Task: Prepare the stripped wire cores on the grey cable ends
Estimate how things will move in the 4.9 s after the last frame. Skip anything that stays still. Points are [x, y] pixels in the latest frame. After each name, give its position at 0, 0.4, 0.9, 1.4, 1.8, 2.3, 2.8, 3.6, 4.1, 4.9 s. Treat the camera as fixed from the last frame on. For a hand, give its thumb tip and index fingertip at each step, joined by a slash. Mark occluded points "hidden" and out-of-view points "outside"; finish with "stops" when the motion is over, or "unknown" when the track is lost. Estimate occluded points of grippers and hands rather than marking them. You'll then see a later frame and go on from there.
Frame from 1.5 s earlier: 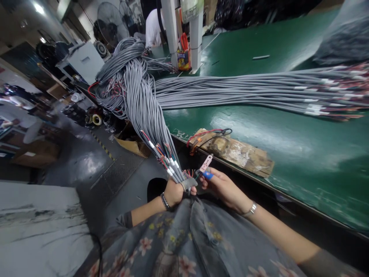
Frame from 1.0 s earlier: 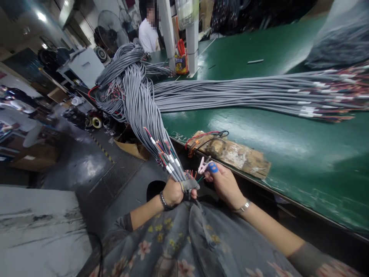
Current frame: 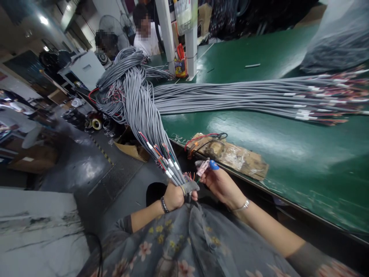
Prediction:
right hand: [210, 160]/[200, 166] [208, 161]/[200, 164] [211, 158]/[200, 164] [211, 161]/[200, 168] [209, 159]/[200, 163] [209, 162]/[200, 165] [209, 163]/[201, 164] [211, 161]/[199, 166] [209, 160]/[201, 163] [197, 178]/[202, 183]

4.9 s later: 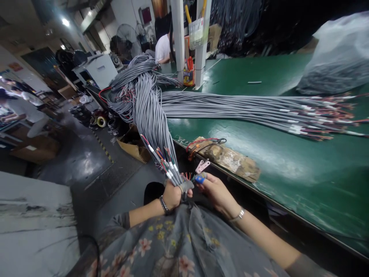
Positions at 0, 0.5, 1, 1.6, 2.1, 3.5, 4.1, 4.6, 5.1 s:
bunch of grey cables: [173, 175] [174, 169] [173, 171] [180, 171] [184, 173] [172, 182] [144, 183] [168, 176] [174, 176]
single grey cable: hidden hidden hidden hidden hidden [179, 183] [205, 197] [188, 192] [187, 192]
left hand: [193, 181]/[190, 186] [195, 172]/[192, 177] [192, 176]/[189, 180] [200, 178]/[197, 185] [199, 185]/[197, 187] [188, 200]/[189, 195] [160, 184]/[165, 184] [188, 183]/[191, 185] [194, 183]/[188, 187]
right hand: [196, 176]/[200, 181] [206, 159]/[201, 164] [214, 160]/[200, 166] [216, 179]/[207, 181] [211, 202]/[206, 203] [185, 188]/[181, 188] [203, 195]/[200, 197] [189, 192]/[187, 196] [187, 195]/[189, 201]

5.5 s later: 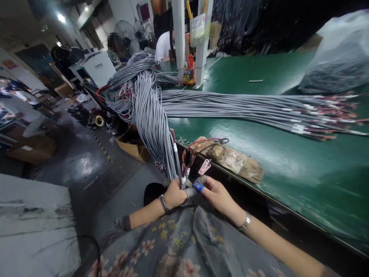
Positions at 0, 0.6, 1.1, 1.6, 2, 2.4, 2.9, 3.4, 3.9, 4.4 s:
bunch of grey cables: [182, 177] [177, 175] [181, 177] [185, 177] [178, 175] [176, 173] [177, 173] [176, 169] [183, 163] [185, 164]
left hand: [202, 192]/[192, 191] [197, 182]/[192, 188] [200, 188]/[190, 188] [203, 192]/[194, 195] [199, 181]/[192, 189] [197, 178]/[190, 187] [198, 180]/[191, 188] [196, 181]/[189, 186] [196, 181]/[192, 183] [197, 182]/[194, 182]
right hand: [194, 186]/[198, 188] [196, 179]/[198, 184] [189, 181]/[195, 183] [194, 184]/[198, 187] [195, 179]/[198, 184] [197, 180]/[198, 184] [194, 178]/[197, 181] [213, 166]/[203, 174] [213, 162]/[199, 169] [213, 162]/[200, 166]

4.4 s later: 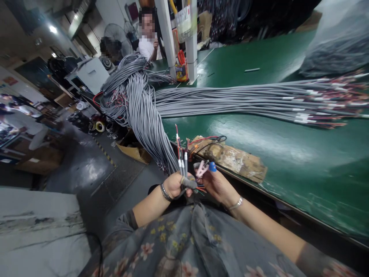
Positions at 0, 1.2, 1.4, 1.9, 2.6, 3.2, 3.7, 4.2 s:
bunch of grey cables: [183, 166] [178, 173] stops

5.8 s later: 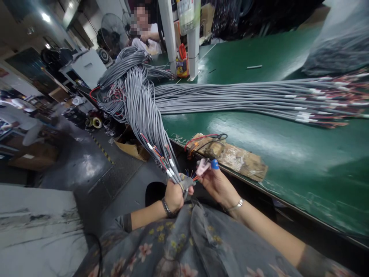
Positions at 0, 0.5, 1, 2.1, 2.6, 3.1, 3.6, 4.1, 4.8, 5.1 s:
bunch of grey cables: [172, 172] [173, 177] [185, 182] [172, 174] [173, 175] [176, 176] [173, 171] [178, 169] stops
left hand: [193, 178]/[189, 183] [194, 183]/[190, 190] [206, 197]/[198, 197] [193, 180]/[190, 185] [193, 179]/[189, 185] [196, 182]/[191, 187] [195, 181]/[191, 185] [201, 180]/[195, 185] stops
right hand: [212, 160]/[201, 162] [198, 180]/[199, 184] [190, 187]/[192, 189] [194, 179]/[197, 182] [193, 181]/[192, 180] [191, 179]/[194, 183] [213, 165]/[204, 173] [208, 161]/[201, 169] [208, 163]/[200, 169] [207, 159]/[195, 166]

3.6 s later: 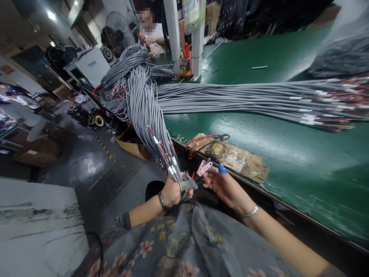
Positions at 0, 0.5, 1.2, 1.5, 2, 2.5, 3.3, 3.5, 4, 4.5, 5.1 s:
right hand: [214, 166]/[204, 173] [210, 161]/[202, 169] [209, 163]/[201, 169] [208, 160]/[196, 166] [213, 160]/[200, 165] [209, 164]/[206, 172] [214, 161]/[200, 164] [208, 163]/[200, 164] [212, 163]/[203, 171] [214, 161]/[201, 164] [197, 182]/[197, 182]

